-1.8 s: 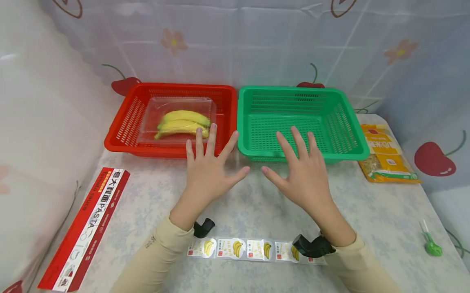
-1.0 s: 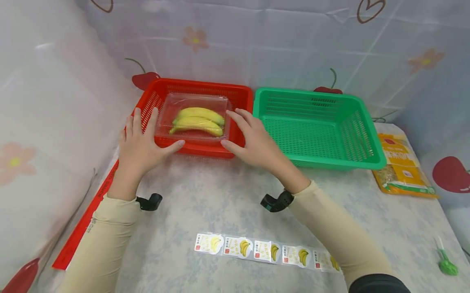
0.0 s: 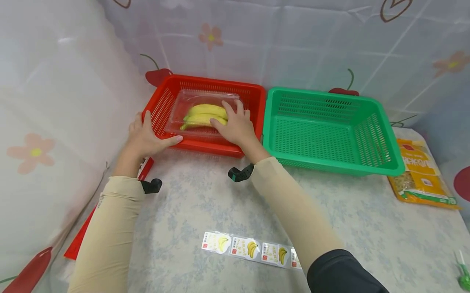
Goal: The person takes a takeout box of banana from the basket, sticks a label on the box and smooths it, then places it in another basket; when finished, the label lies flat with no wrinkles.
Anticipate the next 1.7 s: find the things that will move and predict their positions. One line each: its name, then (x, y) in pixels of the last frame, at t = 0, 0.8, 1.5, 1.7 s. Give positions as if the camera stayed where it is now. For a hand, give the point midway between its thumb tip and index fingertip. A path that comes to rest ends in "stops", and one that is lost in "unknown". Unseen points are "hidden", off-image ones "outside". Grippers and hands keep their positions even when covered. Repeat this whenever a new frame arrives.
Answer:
clear plastic box of bananas: (203, 115) (203, 115) (202, 107) (205, 102)
right hand: (219, 110) (225, 106) (228, 97) (234, 90)

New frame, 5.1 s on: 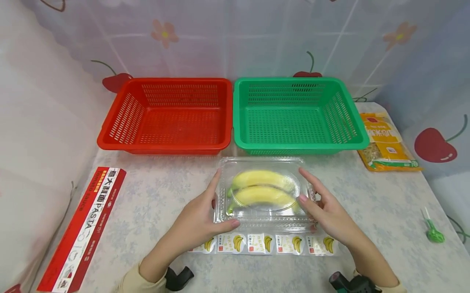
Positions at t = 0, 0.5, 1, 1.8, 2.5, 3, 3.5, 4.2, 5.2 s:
clear plastic box of bananas: (263, 193) (285, 188) (298, 186) stops
white banana label sticker: (203, 245) (203, 245) (203, 245) (203, 245) (203, 245) (203, 245) (203, 237) (202, 236) (198, 234)
left hand: (232, 195) (255, 188) (268, 186) (258, 186) (195, 215) (197, 239) (197, 237) (197, 237) (193, 227)
right hand: (302, 183) (321, 180) (335, 178) (345, 175) (248, 207) (209, 226) (207, 234) (206, 237) (204, 234)

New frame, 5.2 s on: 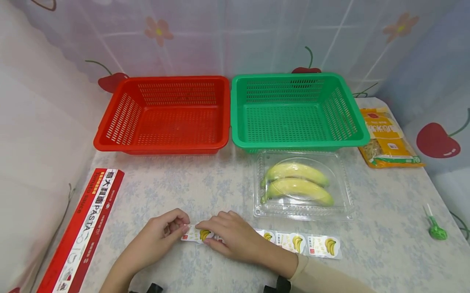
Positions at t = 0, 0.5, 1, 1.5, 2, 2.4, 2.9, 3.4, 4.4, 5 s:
white banana label sticker: (197, 234) (206, 225) (255, 199) (299, 183) (304, 180) stops
left hand: (192, 228) (199, 220) (246, 195) (289, 177) (296, 176) (295, 176) (297, 179) (296, 178) (294, 180) (292, 180)
right hand: (203, 235) (212, 229) (260, 202) (303, 184) (311, 178) (312, 179) (308, 181) (312, 183) (316, 184) (315, 184)

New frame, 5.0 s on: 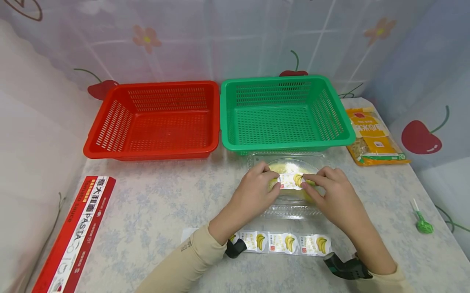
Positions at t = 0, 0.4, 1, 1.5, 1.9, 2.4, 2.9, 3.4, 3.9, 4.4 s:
clear plastic box of bananas: (290, 185) (290, 185) (290, 185) (290, 185) (290, 185) (292, 185) (281, 194) (265, 201) (259, 189) (269, 129)
white banana label sticker: (292, 181) (291, 181) (292, 181) (292, 181) (292, 181) (291, 181) (282, 191) (265, 198) (255, 185) (264, 123)
left hand: (281, 181) (281, 182) (275, 185) (259, 182) (264, 184) (264, 183) (251, 190) (229, 199) (211, 186) (222, 127)
right hand: (304, 184) (305, 185) (309, 182) (339, 143) (343, 120) (339, 121) stops

